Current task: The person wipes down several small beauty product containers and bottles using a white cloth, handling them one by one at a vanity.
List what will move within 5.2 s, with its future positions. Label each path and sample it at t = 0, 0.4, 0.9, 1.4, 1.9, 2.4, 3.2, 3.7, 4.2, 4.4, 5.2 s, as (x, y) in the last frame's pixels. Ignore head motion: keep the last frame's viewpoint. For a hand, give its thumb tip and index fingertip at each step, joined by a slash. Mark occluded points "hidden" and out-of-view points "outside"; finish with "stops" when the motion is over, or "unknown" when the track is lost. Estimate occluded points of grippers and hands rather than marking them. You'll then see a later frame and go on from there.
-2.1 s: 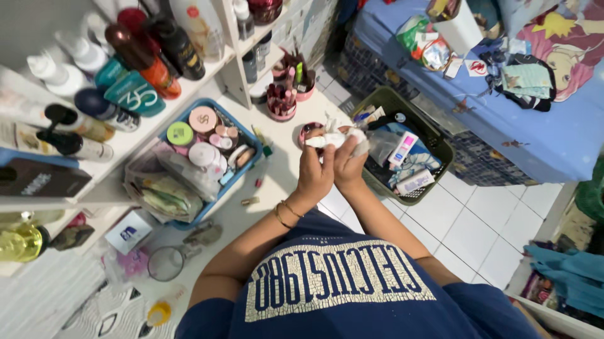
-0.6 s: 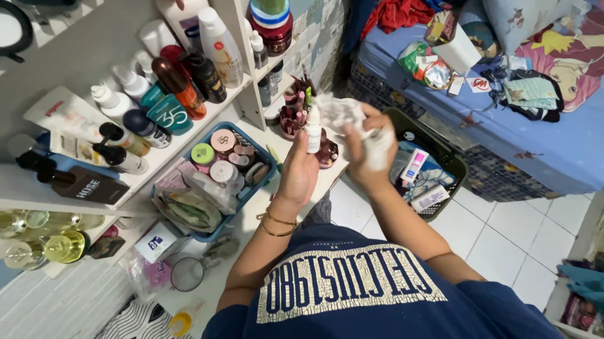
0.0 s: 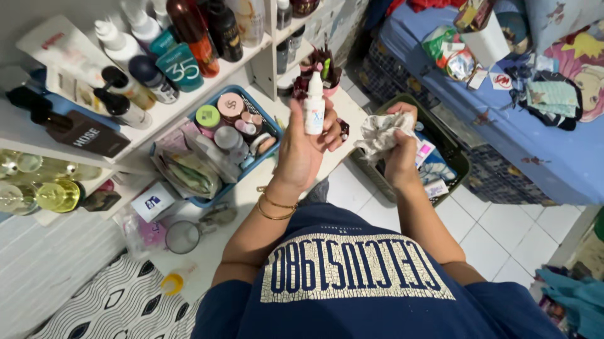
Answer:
small white dropper bottle: (314, 108) (333, 115) (314, 114) (325, 128) (332, 136) hidden hidden (330, 135) (341, 119) (314, 107) (334, 118)
crumpled white cloth: (384, 133) (391, 119) (353, 132) (359, 134) (397, 133) (356, 152) (337, 153) (351, 136) (378, 111) (341, 126) (359, 140)
left hand: (284, 106)/(328, 110) (315, 110)/(348, 105) (294, 104)/(320, 113) (308, 112)/(341, 117) (317, 120)/(344, 137) (327, 139)/(337, 120) (309, 117)/(318, 112) (314, 105)/(335, 116) (336, 87)/(371, 82) (304, 80)/(334, 58) (321, 96)/(350, 122)
right hand: (398, 133)/(392, 115) (391, 133)/(399, 109) (359, 148)/(367, 126) (363, 144)/(371, 136) (402, 141)/(412, 129) (359, 165)/(353, 149) (354, 170)/(345, 149) (357, 142)/(354, 121) (387, 122)/(395, 98) (358, 149)/(344, 131) (364, 138)/(370, 113)

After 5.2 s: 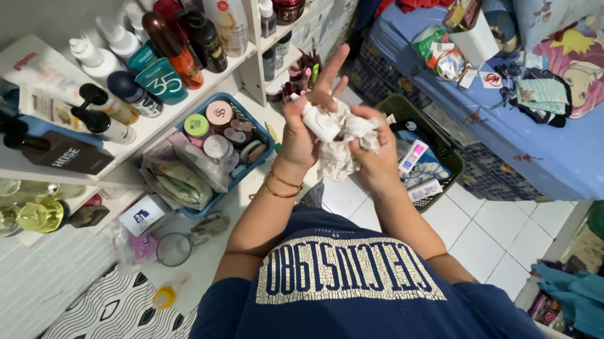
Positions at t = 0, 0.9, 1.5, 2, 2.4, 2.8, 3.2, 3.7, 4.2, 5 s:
small white dropper bottle: (319, 121) (332, 138) (357, 110) (357, 132) (357, 148) (359, 129) (355, 124) (358, 125) (362, 122) (372, 148)
crumpled white cloth: (346, 141) (357, 151) (374, 131) (377, 125) (382, 138) (417, 107) (430, 119) (424, 125) (413, 123) (401, 140)
left hand: (304, 99)/(335, 124) (316, 106)/(347, 135) (366, 125)/(373, 100) (365, 145)/(364, 118) (348, 142)/(377, 135) (345, 120)/(371, 144) (343, 115)/(377, 118) (343, 116)/(374, 115) (345, 119)/(364, 110) (355, 147)/(367, 136)
right hand: (351, 139)/(356, 115) (341, 159)/(351, 135) (364, 141)/(375, 129) (367, 131)/(370, 111) (372, 140)/(377, 124) (430, 92)/(419, 86) (461, 113)/(443, 94) (458, 125)/(434, 99) (440, 135)/(421, 106) (378, 141)/(403, 109)

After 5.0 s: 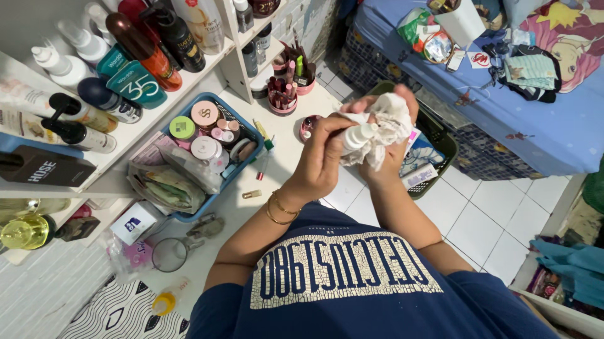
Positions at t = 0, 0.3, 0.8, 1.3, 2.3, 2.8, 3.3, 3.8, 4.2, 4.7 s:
small white dropper bottle: (355, 138) (358, 140) (360, 137) (352, 153) (354, 147) (350, 148) (353, 149) (344, 114) (337, 115) (342, 115)
crumpled white cloth: (385, 127) (377, 148) (382, 137) (380, 149) (376, 150) (373, 147) (374, 147) (376, 121) (365, 112) (366, 117)
left hand: (337, 138)/(349, 126) (357, 149)/(353, 122) (356, 146)/(357, 127) (357, 158)/(351, 145) (361, 155)/(327, 136) (360, 153)/(327, 139) (359, 152)/(338, 135) (326, 119)/(316, 98) (339, 127)/(332, 102) (332, 124)/(337, 107)
right hand: (361, 130)/(385, 95) (381, 158)/(372, 117) (367, 147)/(374, 121) (374, 157)/(370, 128) (379, 147)/(371, 124) (375, 145)/(366, 123) (378, 142)/(369, 122) (381, 113)/(362, 90) (354, 118)/(366, 84) (354, 124)/(361, 96)

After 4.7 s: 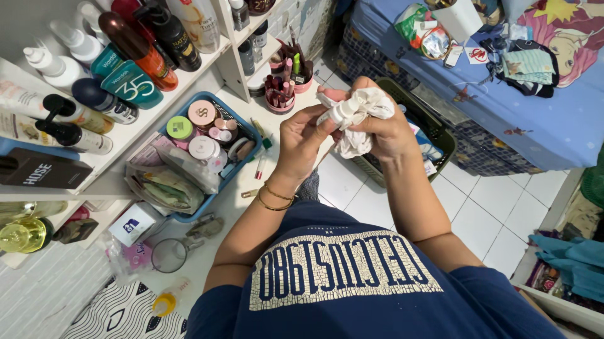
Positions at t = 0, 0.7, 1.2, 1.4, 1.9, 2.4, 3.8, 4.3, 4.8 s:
small white dropper bottle: (340, 114) (318, 108) (325, 131) (328, 139) (317, 126) (324, 132) (332, 121) (325, 124) (336, 132)
crumpled white cloth: (363, 116) (383, 103) (337, 112) (338, 116) (375, 116) (363, 135) (402, 112) (359, 124) (370, 127)
left hand: (330, 123)/(334, 106) (297, 102)/(333, 106) (317, 122)/(336, 118) (317, 131)/(336, 128) (292, 119)/(330, 141) (300, 124)/(338, 136) (342, 131)/(318, 107) (326, 124)/(320, 117) (344, 147)/(337, 106)
right hand: (352, 122)/(359, 95) (410, 91)/(391, 78) (326, 126)/(333, 110) (331, 128)/(335, 120) (392, 111)/(380, 103) (364, 137)/(379, 94) (448, 89)/(401, 81) (344, 121)/(340, 106) (360, 120)/(350, 112)

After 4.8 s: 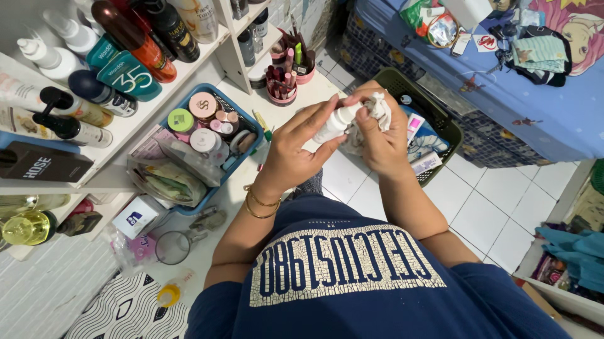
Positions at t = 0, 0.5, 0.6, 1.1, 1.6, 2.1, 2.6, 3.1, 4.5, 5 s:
small white dropper bottle: (336, 123) (332, 122) (335, 118) (336, 123) (304, 89) (328, 99) (310, 81) (330, 108) (335, 113) (335, 116)
crumpled white cloth: (371, 118) (369, 115) (372, 114) (361, 143) (371, 127) (343, 111) (335, 111) (393, 94) (384, 123) (361, 106)
left hand: (345, 138)/(337, 96) (340, 132)/(328, 101) (336, 128)/(327, 99) (322, 132)/(323, 111) (297, 109)/(310, 90) (331, 116)/(331, 109) (298, 91)/(319, 82) (309, 104)/(333, 105) (315, 104)/(338, 106) (324, 111)/(337, 115)
right hand: (361, 110)/(351, 102) (370, 120)/(384, 85) (371, 121)/(385, 93) (327, 141)/(344, 123) (381, 118)/(371, 105) (335, 113)/(343, 101) (333, 114)/(337, 103) (392, 80)/(399, 79) (381, 120)/(390, 108) (349, 100)/(340, 102)

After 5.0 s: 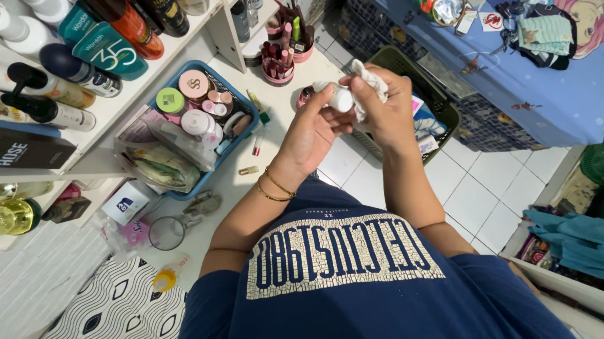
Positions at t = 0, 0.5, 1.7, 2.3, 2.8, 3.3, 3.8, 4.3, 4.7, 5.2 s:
small white dropper bottle: (337, 97) (311, 98) (336, 104) (321, 83) (311, 105) (311, 111) (315, 107) (315, 107) (315, 107) hidden
crumpled white cloth: (366, 87) (344, 110) (407, 100) (359, 86) (377, 128) (358, 124) (305, 147) (312, 142) (309, 145) (312, 127)
slim clear lip tube with red end: (259, 143) (259, 143) (259, 143) (259, 143) (259, 143) (259, 143) (259, 143) (275, 134) (284, 127) (300, 97)
left hand: (325, 91)/(339, 96) (320, 88)/(326, 89) (323, 95)/(326, 98) (311, 83)/(306, 86) (315, 107)/(309, 102) (311, 116)/(311, 105) (252, 159)/(252, 155) (271, 139)/(269, 139) (286, 119)/(281, 119) (302, 73)/(293, 75)
right hand: (353, 80)/(343, 82) (324, 128)/(327, 90) (445, 93)/(408, 97) (373, 57)/(346, 70) (377, 115)/(370, 121) (353, 118)/(351, 121) (307, 144)/(310, 147) (316, 136)/(316, 139) (306, 143)/(299, 126) (310, 121)/(304, 107)

